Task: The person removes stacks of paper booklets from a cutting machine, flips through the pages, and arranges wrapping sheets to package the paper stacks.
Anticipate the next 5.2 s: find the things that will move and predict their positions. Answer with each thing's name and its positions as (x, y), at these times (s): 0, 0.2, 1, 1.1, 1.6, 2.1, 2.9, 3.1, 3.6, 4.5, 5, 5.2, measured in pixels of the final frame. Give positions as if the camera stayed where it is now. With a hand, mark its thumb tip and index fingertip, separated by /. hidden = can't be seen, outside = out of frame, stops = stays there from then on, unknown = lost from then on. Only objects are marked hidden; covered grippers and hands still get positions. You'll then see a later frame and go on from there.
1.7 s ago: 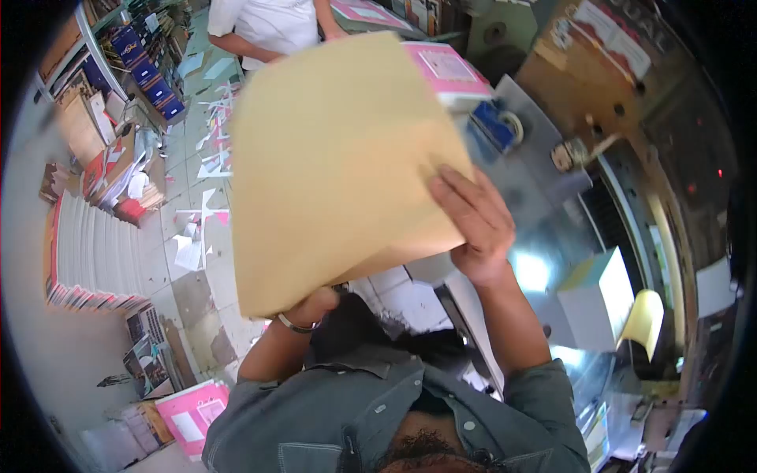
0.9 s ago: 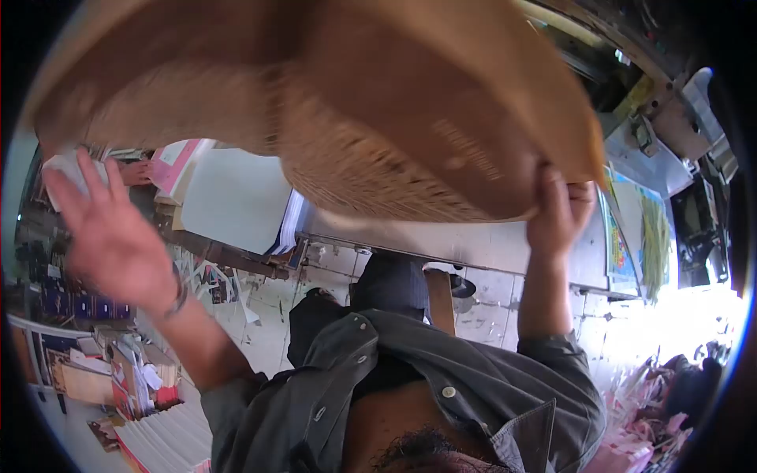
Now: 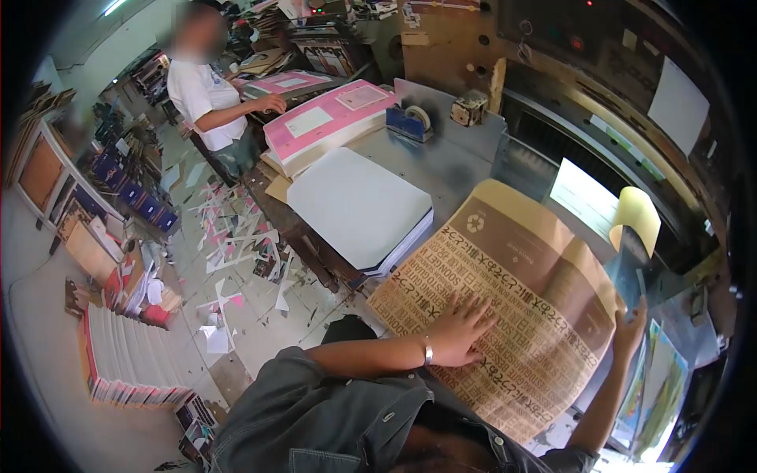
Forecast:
printed brown wrapping sheet: (497, 307) (495, 308) (507, 310) (503, 307) (508, 312) (526, 316) (515, 297) (517, 297) (520, 304) (529, 316) (532, 337) (523, 323)
tall stack of white printed booklets: (582, 207) (582, 207) (580, 210) (580, 209) (599, 206) (589, 203) stops
left hand: (480, 355)/(496, 313) (484, 344)/(491, 311) (485, 350)/(497, 311) (485, 350)/(497, 310) (495, 343)/(505, 306) (504, 339)/(513, 303) (495, 320)/(510, 280) (497, 316)/(509, 277) (497, 314)/(509, 277) (471, 270)/(464, 221) (453, 250)/(451, 245) (442, 240)/(438, 237)
right hand: (622, 314)/(641, 297) (593, 285)/(603, 268) (538, 245)/(549, 238) (537, 243)/(548, 234) (554, 234)/(567, 231) (573, 341)/(594, 318) (546, 309)/(572, 282) (532, 317)/(560, 285) (585, 368)/(613, 357) (575, 375)/(602, 352) stops

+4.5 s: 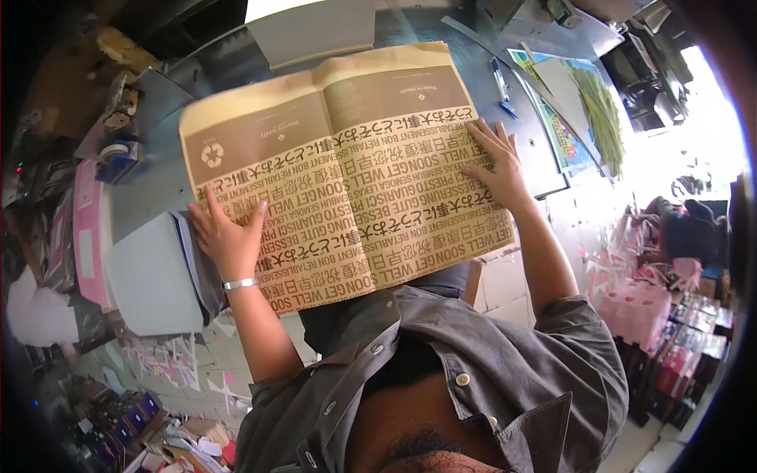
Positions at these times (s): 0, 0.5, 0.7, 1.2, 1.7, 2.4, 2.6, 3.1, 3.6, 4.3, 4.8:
printed brown wrapping sheet: (349, 180) (382, 188) (356, 192) (348, 210) (356, 216) (353, 209) (341, 207) (331, 193) (321, 181) (346, 195) (352, 192)
left hand: (258, 207)/(203, 187) (229, 210)/(227, 205) (213, 218)/(211, 216) (229, 223)/(229, 228) (227, 230)/(224, 239) (239, 233)/(232, 232) (234, 229)/(228, 228) unknown
right hand: (465, 169)/(472, 124) (470, 170)/(475, 127) (473, 169)/(476, 126) (484, 169)/(476, 131) (506, 206)/(522, 167) (502, 212)/(509, 180) (503, 202)/(506, 176) unknown

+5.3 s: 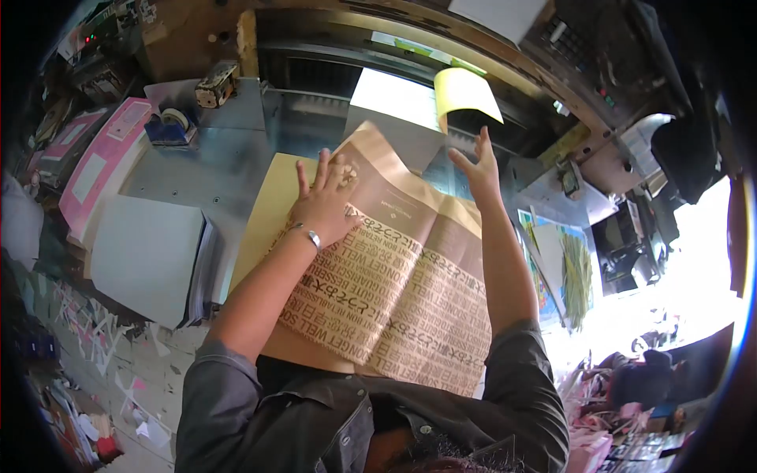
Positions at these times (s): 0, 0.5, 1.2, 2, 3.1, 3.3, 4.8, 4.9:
printed brown wrapping sheet: (390, 266) (354, 250) (348, 254) (351, 297) (652, 294) (649, 296) (548, 260) (550, 263)
large plain brown wrapping sheet: (270, 225) (270, 225) (270, 225) (253, 293) (349, 213) (347, 358) (380, 284) (380, 284)
left hand: (355, 214)/(354, 178) (318, 169)/(298, 126) (270, 216)/(240, 183) (243, 355)/(221, 338) (126, 307)/(118, 295) (145, 308)/(134, 294) (188, 333)/(176, 290) (235, 324)/(225, 283)
right hand: (449, 155)/(480, 131) (396, 145)/(407, 110) (434, 254)/(449, 207) (453, 317)/(450, 306) (706, 321)/(713, 314) (663, 361)/(665, 356) (497, 303)/(499, 293) (498, 307)/(501, 294)

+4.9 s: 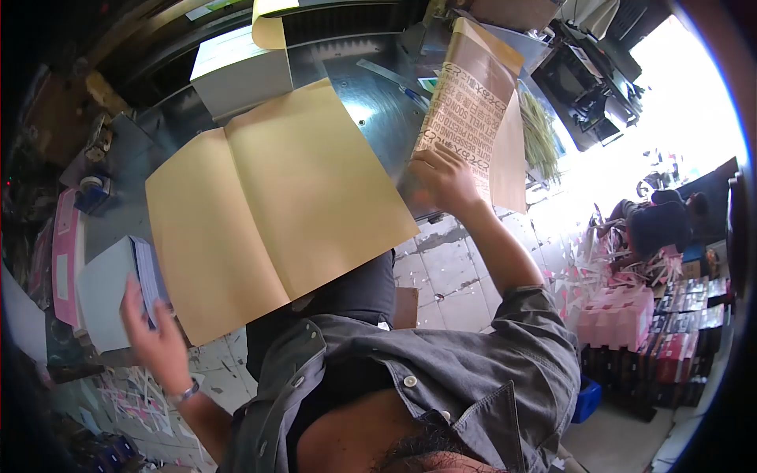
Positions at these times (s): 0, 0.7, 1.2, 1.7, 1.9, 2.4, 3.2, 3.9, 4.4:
printed brown wrapping sheet: (475, 115) (478, 129) (475, 138) (480, 132) (474, 123) stops
small yellow-brown cover sheet: (271, 20) (271, 20) (271, 20) (271, 20) (271, 20) (271, 20) (271, 20) (271, 20) (242, 10)
left hand: (159, 306)/(134, 276) (291, 220)/(260, 178) (280, 205)/(252, 167) (263, 175)/(246, 146) (234, 136)/(222, 125) (219, 120)/(213, 122) (218, 119)/(211, 125) (210, 122)/(209, 109) (172, 84)/(166, 74)
right hand: (420, 181)/(413, 166) (423, 180)/(420, 178) (414, 178)/(417, 152) (399, 143)/(420, 106) (326, 112)/(338, 80) (285, 102)/(297, 94) (286, 100)/(295, 94) (284, 81)/(296, 53) (250, 44)/(244, 29)

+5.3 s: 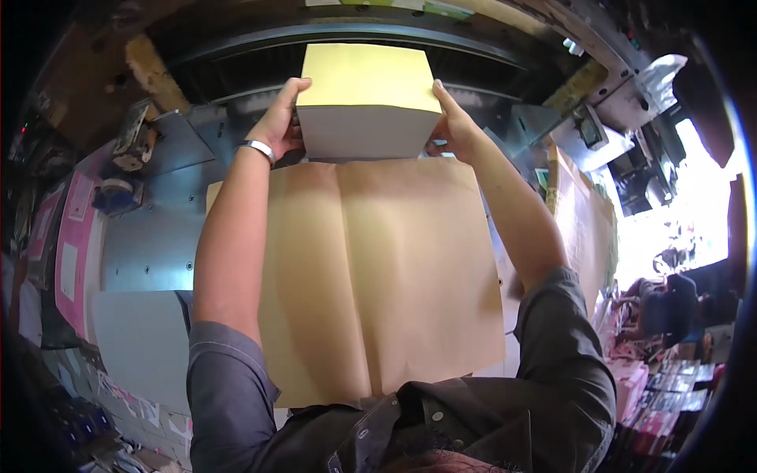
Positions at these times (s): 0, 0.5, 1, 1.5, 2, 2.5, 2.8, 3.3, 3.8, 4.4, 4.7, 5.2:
tall stack of white printed booklets: (367, 109) (365, 109) (367, 107) (371, 106) (365, 93) (365, 94) (364, 95) (363, 95) (363, 95) (354, 94) (339, 96) (280, 85)
small yellow-brown cover sheet: (367, 76) (367, 77) (371, 75) (376, 73) (372, 60) (372, 63) (371, 65) (371, 64) (369, 64) (379, 39) (365, 19) (331, 15)
left hand: (308, 78)/(320, 102) (310, 80)/(314, 113) (309, 76)/(320, 105) (308, 74)/(323, 105) (304, 61)/(327, 90) (301, 66)/(325, 92) (303, 66)/(324, 92) (300, 66)/(323, 93) (302, 67)/(320, 94) (286, 96)/(310, 101) (272, 100)/(299, 97) (213, 109)/(246, 94)
right hand: (434, 83)/(411, 121) (432, 85)/(413, 111) (434, 86)/(414, 111) (447, 74)/(407, 102) (451, 61)/(406, 88) (450, 63)/(408, 88) (446, 63)/(407, 88) (444, 63)/(406, 85) (445, 59)/(401, 84) (429, 58)/(392, 74) (418, 53)/(385, 68) (397, 21)/(355, 37)

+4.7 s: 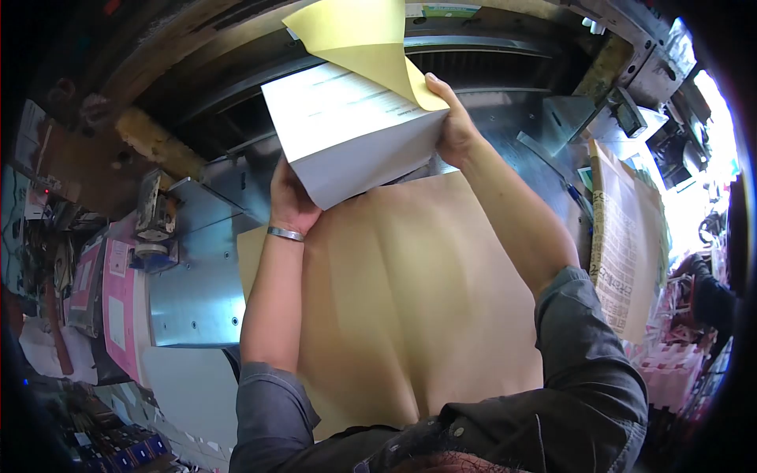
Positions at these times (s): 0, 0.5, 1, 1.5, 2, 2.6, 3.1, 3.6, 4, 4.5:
tall stack of white printed booklets: (355, 132) (281, 144) (330, 281) (466, 399) (504, 413) (502, 400) (417, 345) (394, 339) (399, 356) (399, 356)
small yellow-brown cover sheet: (361, 41) (313, 54) (500, 130) (472, 388) (520, 413) (522, 388) (439, 327) (404, 324) (391, 333) (391, 333)
left hand: (285, 149)/(314, 139) (223, 174)/(255, 150) (249, 298)/(275, 259) (354, 409)/(395, 377) (423, 423)/(463, 401) (443, 437)/(428, 397) (427, 415)/(392, 382) (406, 406)/(401, 390) (365, 419)/(354, 395) (363, 387)/(354, 380)
right hand: (429, 70)/(399, 90) (392, 44)/(353, 68) (491, 191)/(434, 174) (588, 317)/(540, 311) (625, 396)/(575, 363) (607, 309)/(560, 287) (442, 174)/(430, 187) (405, 189)/(415, 205) (468, 161)/(431, 162) (457, 372)/(458, 343)

